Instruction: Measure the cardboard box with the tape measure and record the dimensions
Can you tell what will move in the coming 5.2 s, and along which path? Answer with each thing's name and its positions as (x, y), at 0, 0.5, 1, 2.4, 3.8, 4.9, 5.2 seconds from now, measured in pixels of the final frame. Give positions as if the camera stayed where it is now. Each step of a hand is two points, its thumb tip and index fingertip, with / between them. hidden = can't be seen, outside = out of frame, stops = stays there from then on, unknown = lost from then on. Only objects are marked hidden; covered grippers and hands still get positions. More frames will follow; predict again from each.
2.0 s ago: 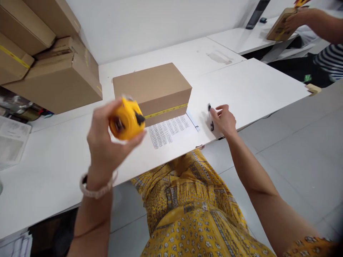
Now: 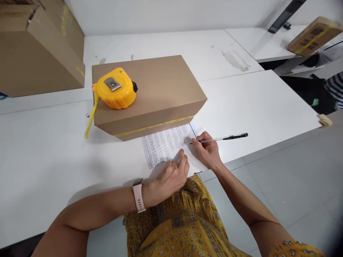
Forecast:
left hand: (182, 171)/(186, 158) (182, 172)/(186, 160) (186, 172)/(188, 160) (189, 170)/(192, 153) stops

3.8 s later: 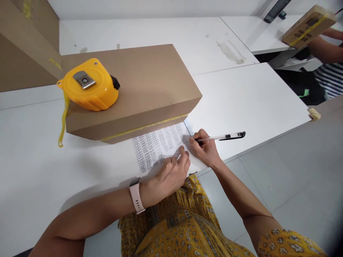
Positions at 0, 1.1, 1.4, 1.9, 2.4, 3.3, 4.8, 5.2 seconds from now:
yellow tape measure: (90, 86) (90, 86) (90, 86) (90, 86) (90, 86) (183, 219) (7, 106) (9, 106)
black and clear pen: (217, 138) (221, 137) (218, 137) (218, 137) (206, 130) (206, 137) stops
left hand: (183, 171)/(186, 154) (183, 170)/(186, 152) (183, 170)/(186, 153) (183, 170)/(186, 153) (183, 176)/(186, 159) (187, 233)/(188, 196) outside/(22, 100) outside/(33, 98)
right hand: (187, 139)/(195, 142) (191, 138)/(197, 142) (191, 138)/(196, 143) (190, 138)/(196, 142) (217, 123)/(208, 115) (219, 174)/(195, 164) (177, 72)/(179, 71) (177, 72)/(180, 71)

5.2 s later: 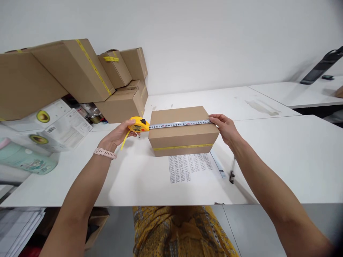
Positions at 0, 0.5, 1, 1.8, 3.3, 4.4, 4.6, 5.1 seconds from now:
yellow tape measure: (139, 125) (138, 125) (192, 191) (193, 152) (178, 168) (192, 171) (191, 176) (188, 194)
cardboard box with yellow tape strip: (182, 131) (182, 131) (182, 131) (182, 131) (182, 122) (182, 120) (181, 122) (179, 136)
left hand: (138, 121)/(143, 124) (138, 121)/(142, 122) (201, 198)/(198, 175) (201, 139)/(200, 145) (188, 178)/(180, 156) (204, 179)/(191, 159) (202, 189)/(190, 165) (197, 209)/(188, 178)
right hand: (208, 118)/(210, 118) (207, 118)/(212, 120) (187, 111)/(189, 109) (181, 107)/(186, 109) (203, 99)/(198, 103) (197, 105)/(187, 99) (198, 102)/(190, 96) (197, 149)/(199, 134)

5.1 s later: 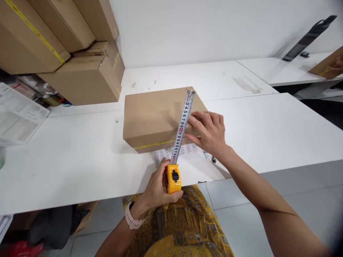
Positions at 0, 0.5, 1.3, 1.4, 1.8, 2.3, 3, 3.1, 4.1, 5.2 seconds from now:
yellow tape measure: (173, 178) (181, 211) (141, 170) (135, 167) (133, 161) (130, 162) stops
black and clear pen: (214, 158) (214, 158) (218, 146) (218, 146) (248, 161) (207, 160) (203, 155) stops
left hand: (181, 192)/(172, 163) (185, 244)/(187, 195) (146, 173)/(140, 156) (139, 169)/(134, 154) (137, 165)/(134, 150) (184, 186)/(185, 164) (186, 183)/(183, 165) stops
right hand: (182, 133)/(184, 116) (243, 126)/(229, 124) (213, 142)/(217, 137) (218, 143)/(215, 137) (239, 158)/(246, 150) (185, 156)/(186, 156) (182, 154)/(189, 158) stops

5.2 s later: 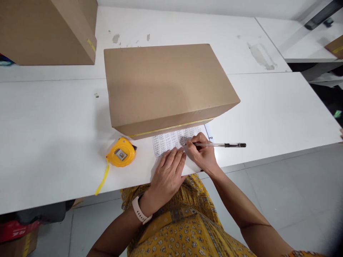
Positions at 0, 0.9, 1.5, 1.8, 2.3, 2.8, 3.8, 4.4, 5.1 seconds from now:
yellow tape measure: (122, 153) (122, 153) (122, 153) (122, 153) (122, 153) (122, 153) (122, 153) (128, 155) (178, 202)
black and clear pen: (215, 145) (215, 143) (215, 143) (216, 143) (217, 144) (218, 141) (229, 143) (218, 136) (218, 136)
left hand: (188, 172)/(185, 154) (188, 172)/(185, 154) (188, 172)/(185, 154) (188, 172)/(185, 154) (188, 172)/(185, 154) (189, 172)/(185, 154) (190, 172)/(186, 155) (139, 158)/(129, 142) (185, 211)/(188, 167)
right hand: (187, 141)/(194, 147) (188, 140)/(195, 146) (188, 140)/(194, 146) (188, 141)/(195, 147) (189, 140)/(195, 146) (190, 139)/(196, 145) (197, 136)/(201, 142) (237, 134)/(230, 123) (196, 185)/(196, 179)

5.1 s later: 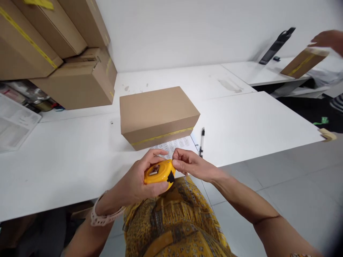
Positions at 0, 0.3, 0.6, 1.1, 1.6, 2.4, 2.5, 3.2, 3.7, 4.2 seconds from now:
yellow tape measure: (160, 175) (117, 129) (81, 121) (95, 116) (95, 117) (167, 191) (186, 189) (183, 172) (161, 169) (110, 162)
left hand: (166, 183)/(169, 156) (121, 125)/(126, 113) (83, 108)/(97, 109) (101, 104)/(113, 106) (100, 104)/(113, 106) (168, 193)/(174, 164) (189, 197)/(188, 167) (182, 165)/(182, 152) (157, 164)/(159, 150) (107, 159)/(107, 144)
right hand: (171, 163)/(177, 167) (203, 93)/(205, 106) (192, 89)/(197, 98) (179, 96)/(183, 106) (178, 96)/(184, 107) (165, 77)/(168, 87) (157, 80)/(162, 89) (153, 90)/(162, 96) (166, 69)/(165, 80) (184, 116)/(179, 106)

